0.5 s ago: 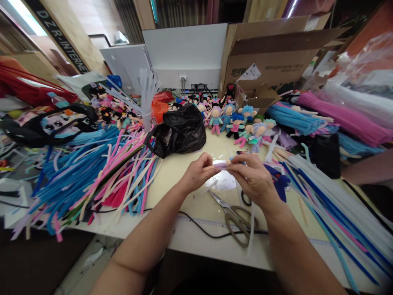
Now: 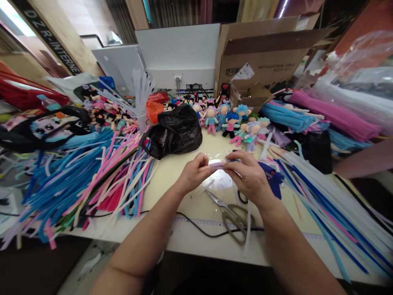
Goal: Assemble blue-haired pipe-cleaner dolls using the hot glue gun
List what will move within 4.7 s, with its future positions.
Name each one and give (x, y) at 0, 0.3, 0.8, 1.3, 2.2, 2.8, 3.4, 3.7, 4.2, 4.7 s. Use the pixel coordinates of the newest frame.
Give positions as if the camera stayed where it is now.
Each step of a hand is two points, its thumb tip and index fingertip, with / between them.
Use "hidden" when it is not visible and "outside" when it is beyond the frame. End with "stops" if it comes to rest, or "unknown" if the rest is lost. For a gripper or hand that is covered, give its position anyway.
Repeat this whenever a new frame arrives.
blue-haired pipe-cleaner doll in lavender dress: (217, 165) (221, 164) (218, 163) (220, 165) (220, 169) (221, 170) stops
left hand: (217, 168)/(206, 168) (215, 168)/(205, 167) (215, 168)/(205, 167) (218, 168)/(206, 168) (220, 171)/(207, 170) (219, 175)/(210, 174) stops
right hand: (227, 168)/(223, 169) (227, 165)/(228, 157) (228, 163)/(222, 155) (225, 167)/(222, 160) (223, 169)/(222, 170) (227, 171)/(221, 166) (227, 171)/(221, 167) (227, 171)/(220, 168) stops

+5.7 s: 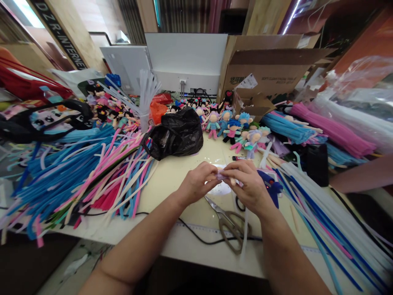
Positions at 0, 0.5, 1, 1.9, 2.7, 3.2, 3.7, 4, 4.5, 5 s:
blue-haired pipe-cleaner doll in lavender dress: (221, 175) (223, 175) (224, 175) (222, 175) (221, 174) (212, 161) (208, 157) (212, 159) (220, 164) (214, 171)
left hand: (221, 181)/(219, 175) (220, 179)/(219, 172) (220, 178)/(217, 176) (220, 177)/(216, 175) (218, 175)/(213, 174) (206, 160)/(202, 161) (202, 158)/(200, 158) (206, 161)/(204, 161) (215, 167)/(212, 163) (214, 171)/(209, 167)
right hand: (228, 176)/(219, 175) (223, 177)/(220, 175) (223, 177)/(220, 172) (224, 176)/(224, 173) (224, 175)/(222, 161) (259, 158)/(252, 160) (233, 163)/(232, 169) (222, 168)/(220, 164) (220, 169)/(220, 170) (215, 174)/(215, 173)

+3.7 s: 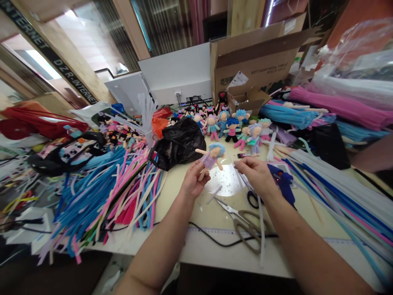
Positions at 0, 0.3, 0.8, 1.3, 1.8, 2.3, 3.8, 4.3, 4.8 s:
blue-haired pipe-cleaner doll in lavender dress: (211, 160) (214, 162) (222, 164) (218, 172) (218, 174) (219, 174) (221, 171) stops
left hand: (204, 162)/(203, 162) (209, 164)/(207, 164) (217, 169)/(215, 165) (218, 172)/(213, 169) (217, 172)/(214, 171) (216, 172)/(214, 173) (221, 176)/(216, 168) (218, 175)/(217, 174) (219, 174)/(215, 174)
right hand: (234, 162)/(236, 168) (225, 168)/(223, 164) (223, 170)/(225, 171) (219, 175)/(220, 174) (218, 179)/(221, 175) (220, 179)/(222, 175) (222, 175)/(225, 172) stops

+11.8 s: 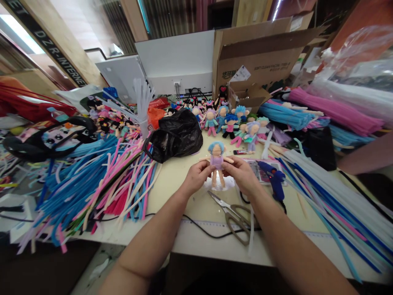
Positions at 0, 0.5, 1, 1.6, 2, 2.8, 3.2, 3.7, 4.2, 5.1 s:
blue-haired pipe-cleaner doll in lavender dress: (216, 162) (212, 165) (200, 157) (203, 157) (205, 162) (201, 170) (209, 175) (203, 172) (198, 169) (198, 169)
left hand: (216, 166)/(213, 173) (209, 161)/(209, 164) (195, 152)/(196, 155) (200, 155)/(198, 157) (204, 158)/(203, 161) (199, 161)/(204, 164) (222, 158)/(224, 157) (234, 158)/(232, 158) (235, 159)/(229, 163) (232, 159)/(235, 170)
right hand: (220, 165)/(220, 163) (225, 158)/(221, 164) (234, 156)/(233, 161) (229, 162)/(227, 161) (230, 158)/(229, 166) (224, 163)/(223, 169) (228, 157)/(232, 165) (228, 157)/(228, 160) (230, 157)/(232, 157) (229, 166)/(228, 163)

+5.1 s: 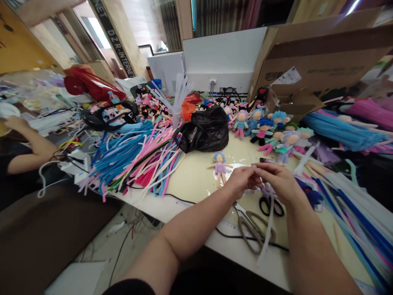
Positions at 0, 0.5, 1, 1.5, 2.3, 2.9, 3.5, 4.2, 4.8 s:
blue-haired pipe-cleaner doll in lavender dress: (220, 168) (220, 168) (220, 168) (220, 168) (220, 168) (222, 167) (242, 168) stops
left hand: (259, 164)/(260, 176) (261, 167)/(263, 177) (250, 161)/(247, 164) (261, 167)/(251, 173) (261, 169)/(249, 172) (217, 165)/(214, 167) (240, 161)/(235, 159) (241, 165)/(237, 165) (239, 165)/(236, 166)
right hand: (254, 169)/(253, 166) (256, 164)/(258, 168) (253, 164)/(251, 161) (256, 164)/(256, 171) (252, 166)/(254, 171) (250, 169)/(247, 167) (249, 166)/(252, 165) (246, 166)/(246, 168) (244, 167)/(247, 170)

